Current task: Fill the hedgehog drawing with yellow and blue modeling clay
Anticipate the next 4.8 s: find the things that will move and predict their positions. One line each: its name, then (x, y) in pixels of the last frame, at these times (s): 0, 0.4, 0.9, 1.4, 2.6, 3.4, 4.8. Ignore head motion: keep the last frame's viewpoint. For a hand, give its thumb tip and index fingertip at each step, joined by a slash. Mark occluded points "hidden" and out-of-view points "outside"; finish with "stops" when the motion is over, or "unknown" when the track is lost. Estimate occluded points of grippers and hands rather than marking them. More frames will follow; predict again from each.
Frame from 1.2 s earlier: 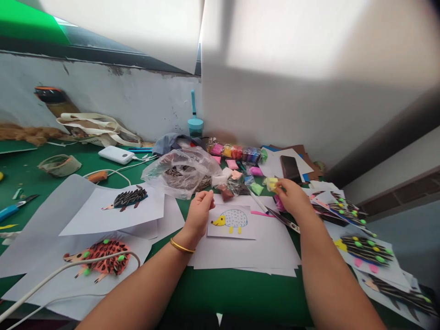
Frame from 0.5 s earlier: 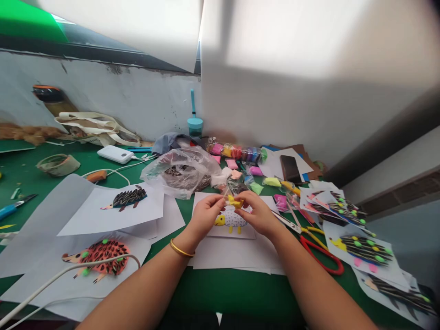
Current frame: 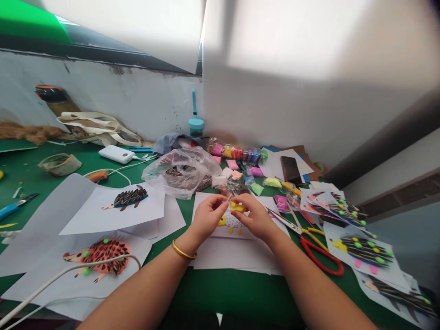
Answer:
bag of yellow clay: (236, 205) (237, 207) (234, 204) (236, 204) hidden hidden (264, 199)
bag of blue clay: (248, 180) (248, 180) (248, 180) (248, 180) hidden (231, 200) (235, 208)
left hand: (228, 204)/(228, 203) (229, 205)/(229, 206) (230, 207)/(229, 210) (229, 207)/(230, 210) (223, 202)/(225, 204) (232, 207)/(232, 197) (230, 206)/(225, 213)
right hand: (232, 212)/(230, 203) (233, 207)/(231, 208) (234, 208)/(230, 210) (235, 208)/(234, 208) (245, 175)/(253, 177) (242, 205)/(245, 196) (231, 217)/(231, 200)

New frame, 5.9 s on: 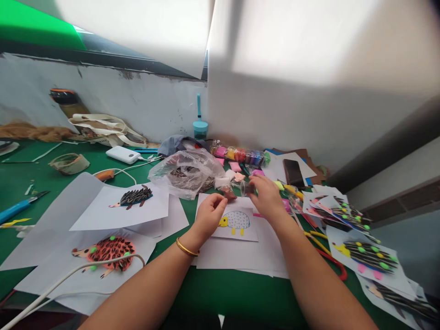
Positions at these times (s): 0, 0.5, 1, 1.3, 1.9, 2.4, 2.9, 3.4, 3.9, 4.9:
bag of black clay: (241, 188) (241, 209) (239, 211) (240, 211) (252, 193) stops
left hand: (227, 201)/(227, 205) (235, 210)/(236, 206) (234, 210)/(232, 211) (233, 207)/(234, 208) (226, 199)/(225, 203) (225, 201)/(224, 209) (231, 239)/(232, 240) (220, 257)/(219, 251) (221, 255)/(218, 247) (215, 265)/(218, 264)
right hand: (248, 194)/(246, 186) (241, 214)/(238, 206) (238, 215)/(236, 209) (239, 215)/(237, 209) (250, 198)/(251, 193) (255, 198)/(254, 191) (256, 234)/(249, 230) (244, 263)/(232, 256) (241, 262)/(226, 252) (235, 258)/(222, 245)

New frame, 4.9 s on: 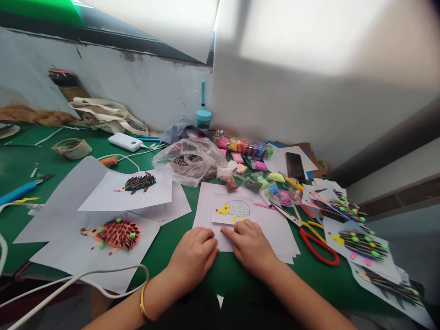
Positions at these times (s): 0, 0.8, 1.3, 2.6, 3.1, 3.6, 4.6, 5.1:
left hand: (215, 247)/(218, 247) (218, 254)/(222, 235) (215, 247)/(216, 239) stops

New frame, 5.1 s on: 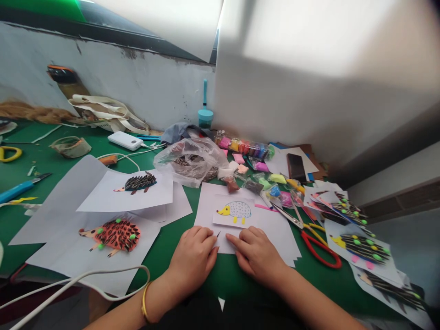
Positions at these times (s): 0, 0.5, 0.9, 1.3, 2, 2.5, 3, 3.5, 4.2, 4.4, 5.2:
pink sculpting tool: (264, 207) (264, 207) (264, 207) (264, 207) (267, 210) (254, 218) (241, 211) (244, 210) (242, 210) (243, 210) (251, 219)
small black clay strip: (218, 235) (218, 235) (218, 235) (218, 235) (218, 235) (218, 235) (230, 231) (240, 227) hidden hidden (232, 222)
left hand: (214, 247)/(217, 243) (214, 245)/(217, 245) (213, 246)/(216, 245) (214, 245)/(217, 245) (215, 242)/(216, 242) (220, 235)/(222, 222) (225, 226)/(228, 224) (221, 221)/(222, 224) (221, 225)/(220, 227) (220, 225)/(223, 224) (220, 224)/(222, 222)
right hand: (238, 250)/(226, 236) (239, 250)/(229, 239) (230, 248)/(219, 233) (247, 237)/(238, 225) (270, 213)/(269, 217) (261, 223)/(256, 223) (247, 216)/(242, 216) (249, 215)/(244, 216) (249, 216)/(242, 208) (249, 216)/(241, 209) (248, 219)/(247, 223)

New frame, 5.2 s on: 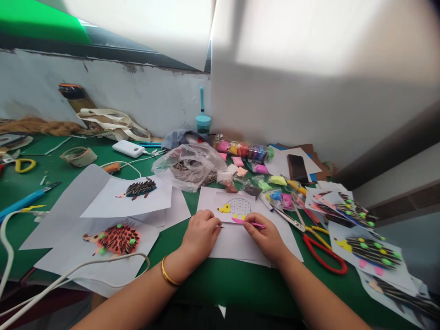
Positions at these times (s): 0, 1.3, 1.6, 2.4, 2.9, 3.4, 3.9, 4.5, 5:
pink sculpting tool: (247, 223) (251, 233) (244, 237) (241, 236) (244, 234) (241, 238) stops
right hand: (245, 223)/(244, 227) (243, 231)/(243, 235) (239, 237)/(236, 241) (236, 237)/(232, 237) (239, 234)/(233, 229) (238, 238)/(231, 235) stops

